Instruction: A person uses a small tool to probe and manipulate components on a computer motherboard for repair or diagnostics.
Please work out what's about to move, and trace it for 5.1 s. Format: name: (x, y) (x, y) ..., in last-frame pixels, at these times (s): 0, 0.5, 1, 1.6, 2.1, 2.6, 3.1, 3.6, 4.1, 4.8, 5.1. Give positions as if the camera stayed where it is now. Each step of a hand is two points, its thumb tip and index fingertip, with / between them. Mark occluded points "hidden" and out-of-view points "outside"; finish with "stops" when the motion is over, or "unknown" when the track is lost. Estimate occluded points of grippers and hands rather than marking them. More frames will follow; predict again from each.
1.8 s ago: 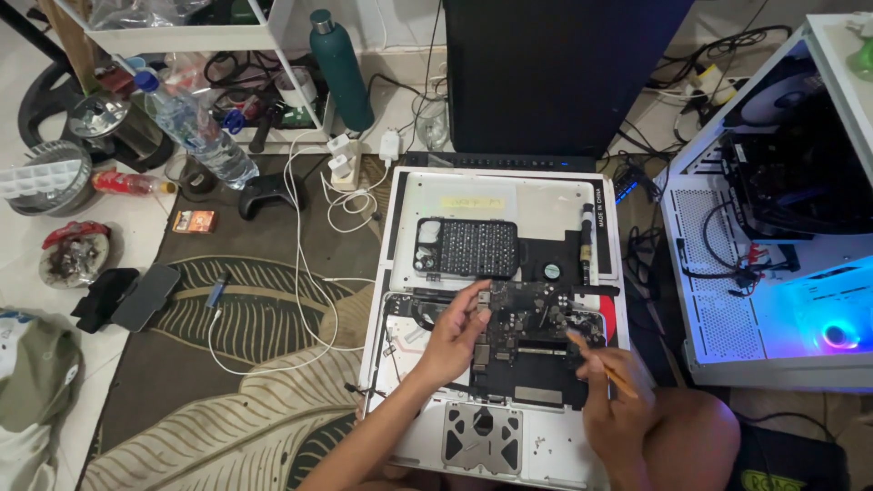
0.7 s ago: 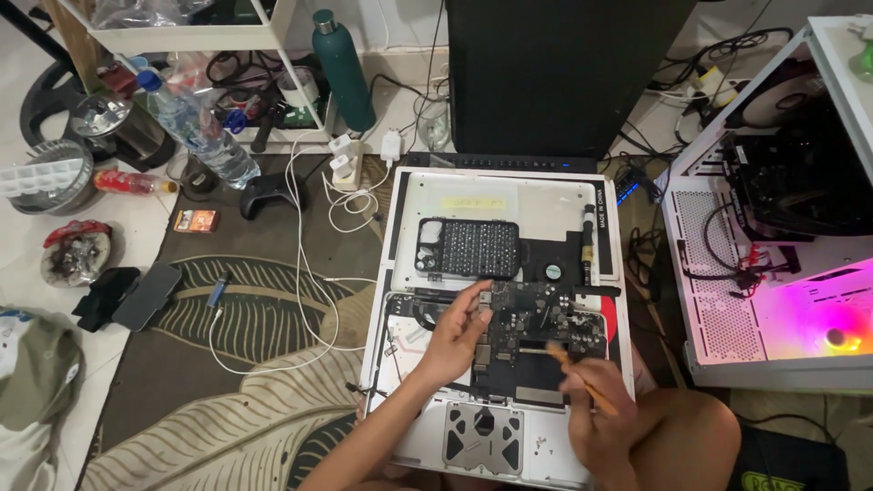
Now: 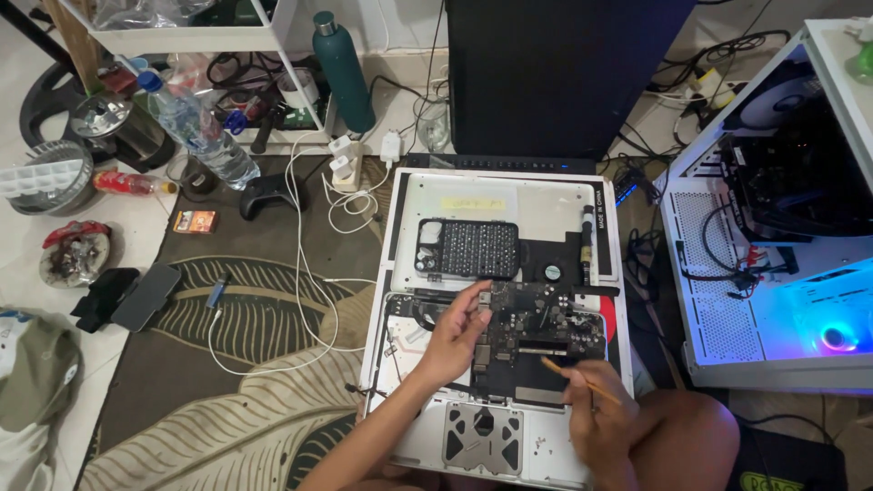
small orange brush: (578, 381) (579, 380) (578, 377) (574, 383) (585, 376) (595, 363) (597, 351) (599, 341) (593, 341) (578, 356) (570, 340)
right hand: (574, 377)/(565, 376) (569, 377)/(561, 374) (569, 379)/(562, 374) (568, 381)/(558, 376) (580, 375)/(571, 369) (585, 365)/(578, 359) (590, 350)/(583, 345) (590, 338)/(581, 334) (581, 341)/(575, 328) (564, 359)/(560, 348) (554, 348)/(552, 330)

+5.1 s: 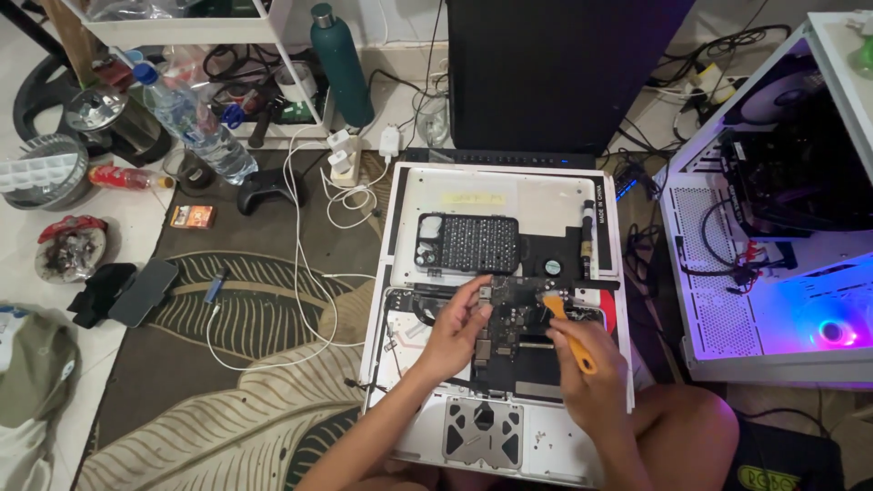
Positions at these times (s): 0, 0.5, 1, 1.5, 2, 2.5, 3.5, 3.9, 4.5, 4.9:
small orange brush: (570, 334) (554, 343) (534, 352) (524, 337) (525, 356) (536, 368) (532, 378) (530, 378) (524, 380) (521, 380)
right hand: (555, 341)/(552, 324) (538, 346)/(535, 332) (522, 359)/(516, 345) (514, 346)/(503, 326) (514, 366)/(506, 347) (526, 378)/(517, 357) (528, 385)/(513, 376) (522, 386)/(514, 378) (514, 390)/(505, 377) (511, 391)/(506, 380)

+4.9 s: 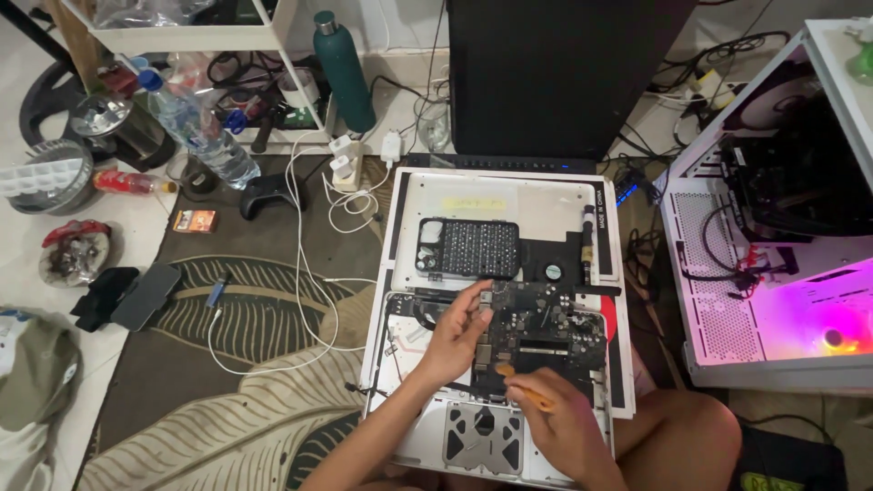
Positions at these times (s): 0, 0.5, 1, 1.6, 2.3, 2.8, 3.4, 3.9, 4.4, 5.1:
small orange brush: (524, 386) (543, 374) (558, 376) (542, 366) (542, 346) (557, 347) (565, 363) stops
right hand: (514, 397)/(508, 385) (535, 384)/(517, 369) (551, 371)/(543, 358) (533, 376)/(522, 360) (533, 358)/(525, 338) (540, 363)/(531, 349) (552, 367)/(544, 359) stops

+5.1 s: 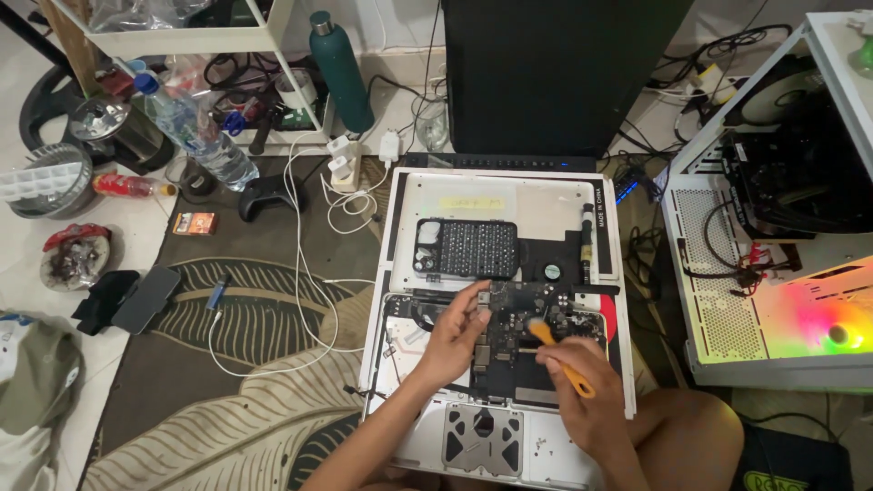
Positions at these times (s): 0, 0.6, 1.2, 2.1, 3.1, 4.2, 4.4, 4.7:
small orange brush: (561, 357) (564, 360) (561, 360) (514, 340) (574, 376) hidden hidden hidden
black laptop motherboard: (529, 319) (530, 319) (528, 319) (526, 320) (534, 323) (512, 237) (511, 231) (518, 239)
left hand: (488, 316)/(492, 281) (487, 316)/(493, 282) (486, 316)/(492, 282) (484, 318)/(490, 282) (488, 318)/(494, 284) (473, 231)/(474, 205) (475, 227)/(476, 203) (483, 231)/(477, 213)
right hand: (549, 365)/(540, 356) (555, 365)/(546, 359) (548, 367)/(541, 354) (503, 352)/(499, 324) (564, 383)/(555, 367) unknown

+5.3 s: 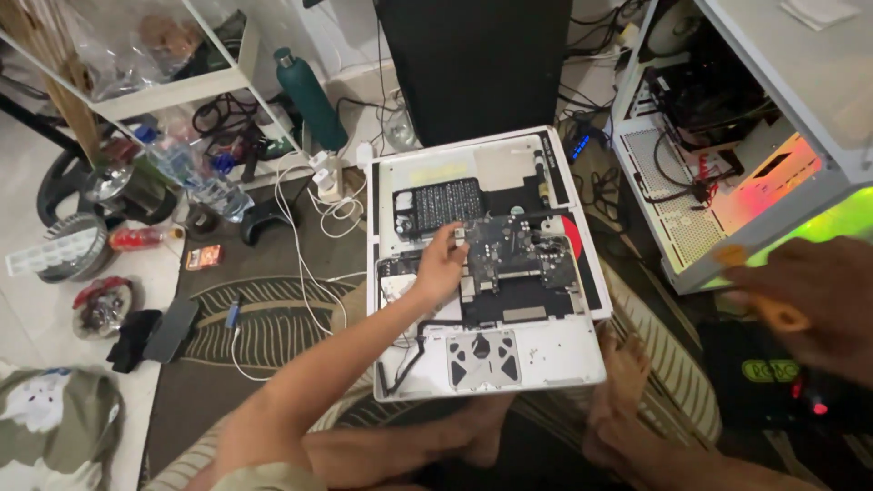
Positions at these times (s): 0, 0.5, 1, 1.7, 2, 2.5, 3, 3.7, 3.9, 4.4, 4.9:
small orange brush: (761, 291) (655, 312) (625, 299) (618, 333) (631, 335) (627, 326) (622, 325) (612, 326) stops
black laptop motherboard: (505, 250) (526, 282) (535, 286) (535, 286) (526, 284) (533, 286) (536, 290) stops
left hand: (462, 250)/(462, 224) (484, 277)/(483, 248) (494, 280)/(493, 251) (497, 284)/(498, 253) (489, 280)/(489, 250) (495, 283)/(495, 253) (500, 288)/(500, 257) (501, 288)/(496, 252) (503, 289)/(500, 254) stops
right hand: (759, 311)/(734, 274) (680, 343)/(637, 305) (613, 310)/(603, 297) (606, 341)/(598, 325) (619, 340)/(609, 327) (610, 332)/(605, 315) (607, 328)/(600, 314) (598, 331)/(594, 312) (596, 334)/(594, 322) stops

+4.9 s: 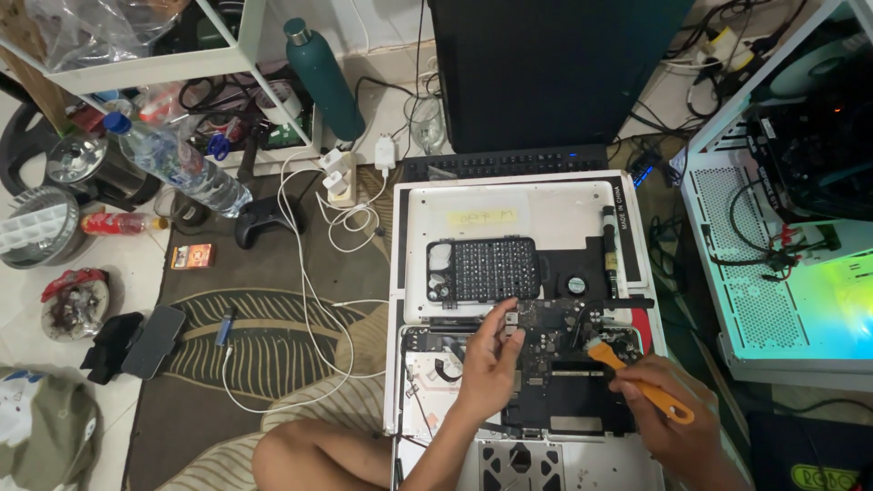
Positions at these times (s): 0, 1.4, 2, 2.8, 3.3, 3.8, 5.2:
small orange brush: (640, 381) (639, 380) (638, 380) (639, 379) (639, 379) (641, 379) (596, 350)
right hand: (621, 387)/(621, 377) (624, 388)/(620, 379) (622, 386)/(618, 382) (623, 387)/(621, 380) (625, 387)/(622, 380) (624, 386)/(621, 378) (582, 364)/(579, 342)

